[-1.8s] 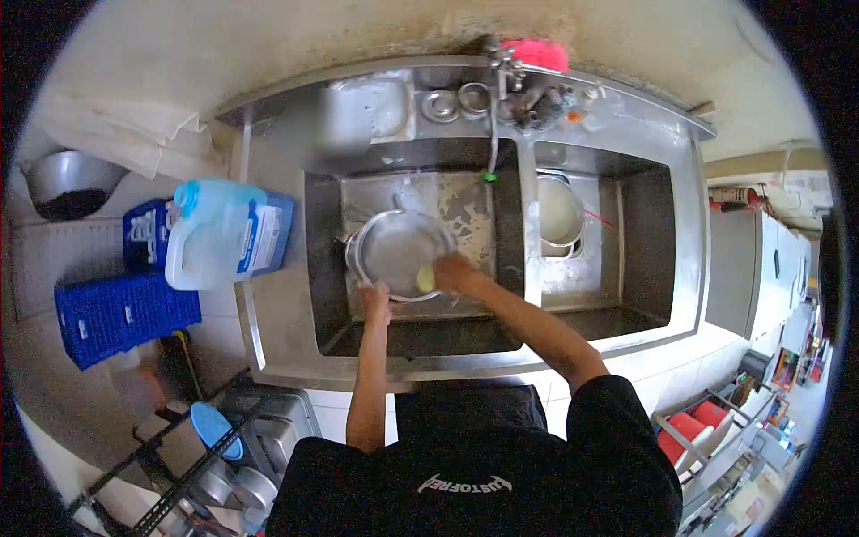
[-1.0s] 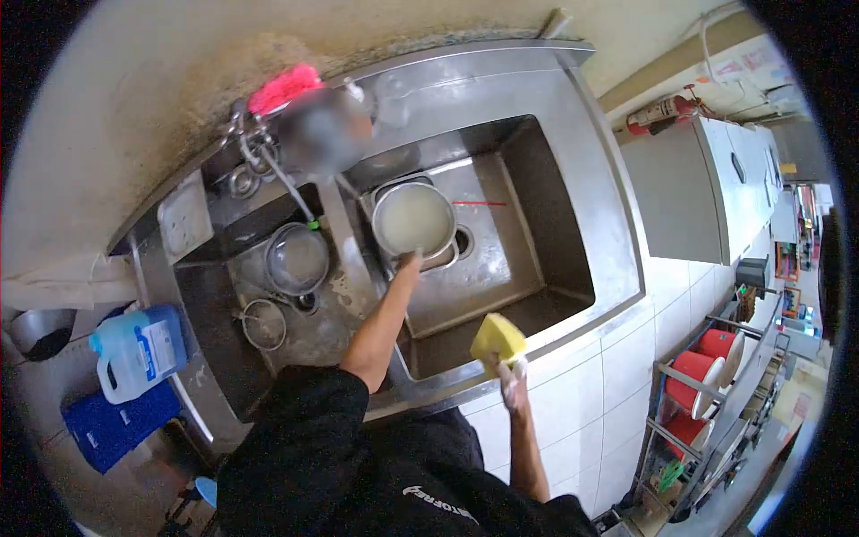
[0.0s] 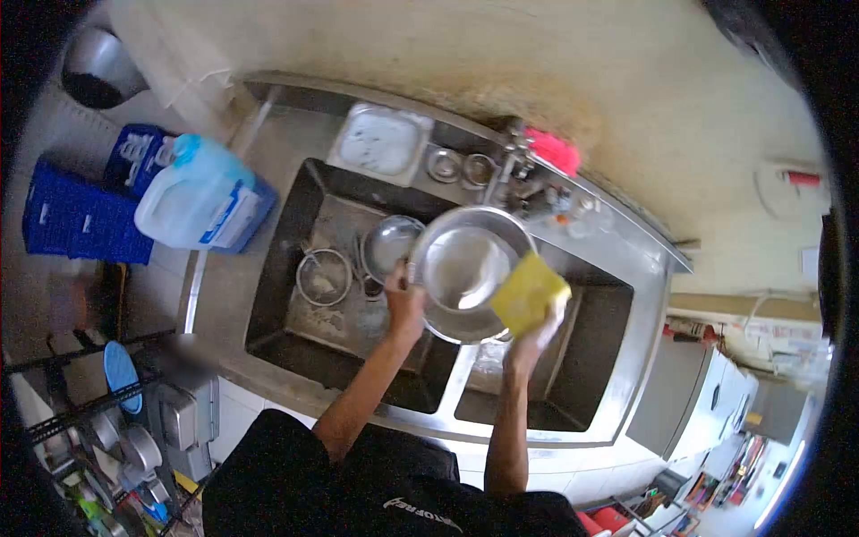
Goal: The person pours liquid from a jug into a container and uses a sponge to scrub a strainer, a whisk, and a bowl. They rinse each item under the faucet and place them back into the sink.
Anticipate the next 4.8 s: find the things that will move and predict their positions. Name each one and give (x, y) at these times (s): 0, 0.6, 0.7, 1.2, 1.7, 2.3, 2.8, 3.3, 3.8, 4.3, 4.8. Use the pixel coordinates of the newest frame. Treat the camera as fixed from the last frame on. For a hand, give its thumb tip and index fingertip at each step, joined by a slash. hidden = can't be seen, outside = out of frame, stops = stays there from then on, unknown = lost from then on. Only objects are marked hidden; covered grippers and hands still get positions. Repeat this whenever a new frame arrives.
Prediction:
yellow sponge: (528, 294) (365, 139) (362, 147) (387, 131) (339, 228) (327, 269) (365, 338) (382, 350) (405, 285) (381, 254) (364, 277)
large steel bowl: (471, 274) (319, 243) (320, 241) (320, 231) (345, 255) (371, 294) (372, 307) (388, 324) (379, 326) (367, 295) (398, 283)
left hand: (423, 286)/(423, 268) (285, 262)/(280, 252) (286, 258)/(281, 250) (283, 249)/(278, 241) (300, 271)/(296, 263) (315, 306)/(317, 291) (326, 319)/(329, 310) (351, 326)/(349, 310) (341, 338)/(342, 325) (328, 308)/(327, 308) (349, 303)/(351, 300)
right hand: (547, 306)/(547, 290) (374, 140)/(384, 127) (371, 145)/(383, 137) (368, 151)/(384, 135) (334, 246)/(341, 227) (337, 279)/(333, 264) (378, 333)/(381, 319) (385, 353)/(392, 344) (405, 298)/(410, 294) (380, 253)/(392, 244) (363, 274)/(369, 266)

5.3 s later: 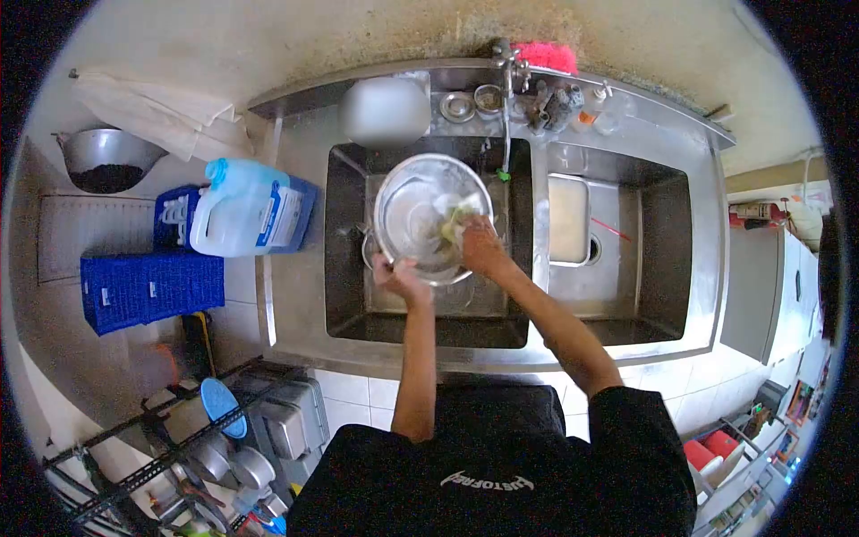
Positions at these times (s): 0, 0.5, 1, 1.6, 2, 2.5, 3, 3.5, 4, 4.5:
yellow sponge: (456, 223) (469, 218) (462, 208) (407, 193) (391, 184) (411, 248) (471, 221) (455, 198) (457, 258) (462, 270)
large steel bowl: (432, 219) (442, 232) (443, 243) (431, 231) (439, 231) (455, 229) (459, 220) (459, 237) (432, 241) (449, 251)
left hand: (401, 260)/(394, 255) (425, 269)/(422, 274) (426, 274)/(421, 283) (389, 267)/(383, 252) (399, 266)/(392, 256) (416, 272)/(408, 262) (425, 257)/(418, 260) (431, 272)/(424, 273) (398, 273)/(391, 275) (396, 268)/(400, 262)
right hand: (443, 273)/(434, 249) (468, 259)/(463, 236) (459, 235)/(461, 225) (414, 209)/(412, 181) (400, 212)/(400, 187) (420, 264)/(412, 227) (480, 242)/(472, 223) (453, 223)/(466, 207) (456, 269)/(464, 252) (472, 286)/(461, 267)

